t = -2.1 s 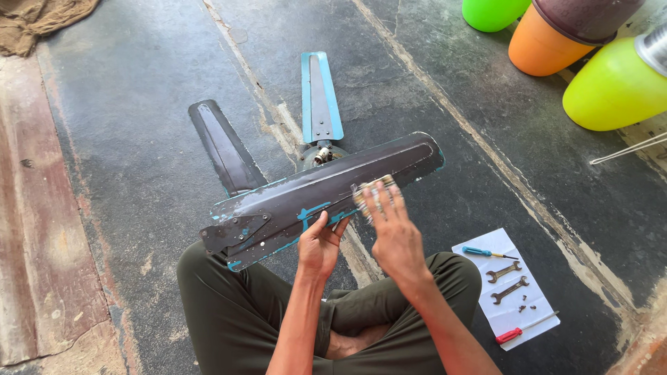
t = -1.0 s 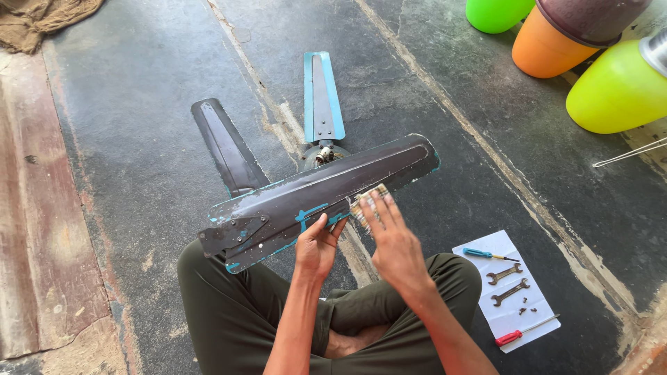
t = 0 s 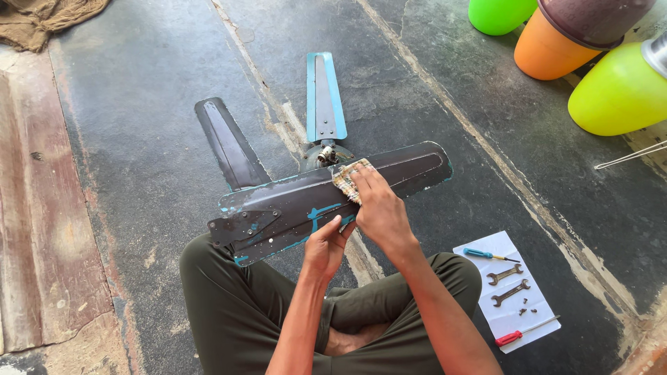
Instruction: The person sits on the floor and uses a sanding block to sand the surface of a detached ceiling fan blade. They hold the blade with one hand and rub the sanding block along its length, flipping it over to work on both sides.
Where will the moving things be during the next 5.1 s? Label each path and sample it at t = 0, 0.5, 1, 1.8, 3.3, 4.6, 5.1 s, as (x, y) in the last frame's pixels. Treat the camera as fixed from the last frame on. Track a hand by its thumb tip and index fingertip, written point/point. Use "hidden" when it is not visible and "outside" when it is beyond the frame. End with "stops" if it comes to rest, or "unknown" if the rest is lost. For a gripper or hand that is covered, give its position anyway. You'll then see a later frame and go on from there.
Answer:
folded checkered cloth pad: (354, 179) (345, 173) (323, 178) (360, 187) (387, 196) (375, 205) (374, 196)
right hand: (367, 197)/(354, 172) (357, 197)/(340, 165) (342, 203)/(315, 168) (382, 216)/(356, 180) (400, 229)/(385, 189) (390, 234)/(373, 197) (387, 223)/(372, 187)

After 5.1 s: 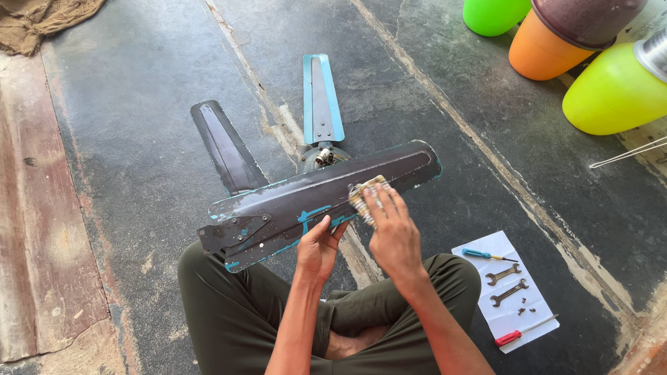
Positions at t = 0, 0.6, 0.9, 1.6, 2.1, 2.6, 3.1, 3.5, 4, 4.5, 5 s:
dark fan blade with blue paint patches: (321, 203) (325, 203) (327, 204) (324, 204) (316, 202) (310, 201) (337, 201) (340, 202) (326, 199) (323, 203) (313, 205)
folded checkered cloth pad: (369, 197) (356, 187) (366, 177) (348, 204) (346, 205) (405, 218) (403, 239) (402, 248) (381, 256) (415, 224) (391, 215)
left hand: (325, 218)/(330, 211) (328, 219)/(332, 211) (329, 219)/(334, 210) (325, 217)/(331, 210) (324, 218)/(329, 212) (320, 218)/(315, 210) (326, 221)/(326, 215) (331, 222)/(330, 214) (346, 213)/(351, 204) (343, 210)/(354, 206) (337, 211)/(348, 209)
right hand: (383, 224)/(368, 188) (371, 211)/(352, 178) (377, 196)/(363, 166) (366, 231)/(345, 196) (365, 232)/(345, 197) (415, 222)/(408, 204) (419, 223)/(410, 221) (420, 221)/(412, 226) (398, 231)/(387, 234) (418, 239)/(422, 222) (393, 235)/(381, 208)

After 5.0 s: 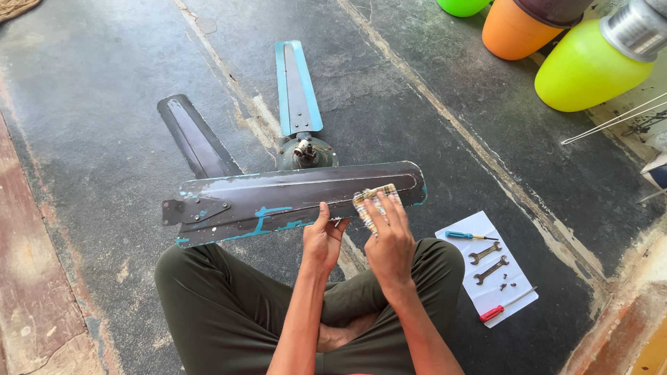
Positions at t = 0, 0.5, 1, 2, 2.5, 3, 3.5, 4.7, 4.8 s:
folded checkered cloth pad: (376, 205) (376, 208) (375, 206) (372, 198) (361, 194) (350, 194) (347, 198) (372, 202) (374, 202)
right hand: (379, 225)/(366, 199) (376, 233)/(367, 199) (379, 231)/(367, 200) (370, 218)/(362, 190) (363, 220)/(351, 186) (351, 219)/(339, 189) (352, 223)/(334, 193) (378, 229)/(363, 196) (377, 229)/(363, 196)

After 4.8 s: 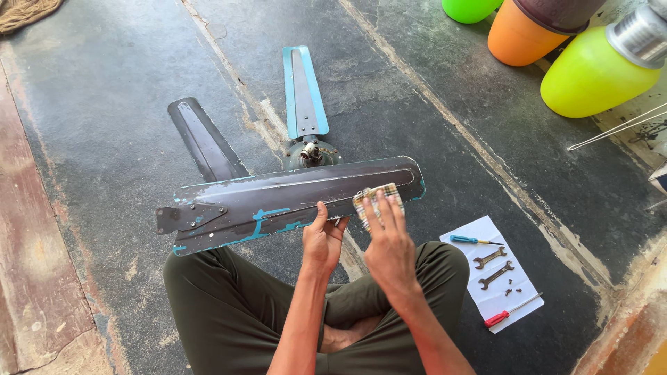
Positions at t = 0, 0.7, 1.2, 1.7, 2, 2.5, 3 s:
folded checkered cloth pad: (377, 204) (365, 212) (372, 209) (383, 204) (369, 210) (373, 202) (381, 194)
right hand: (380, 231)/(367, 198) (375, 242)/(355, 208) (380, 240)/(362, 205) (385, 232)/(374, 197) (374, 239)/(359, 204) (380, 231)/(363, 199) (387, 221)/(371, 189)

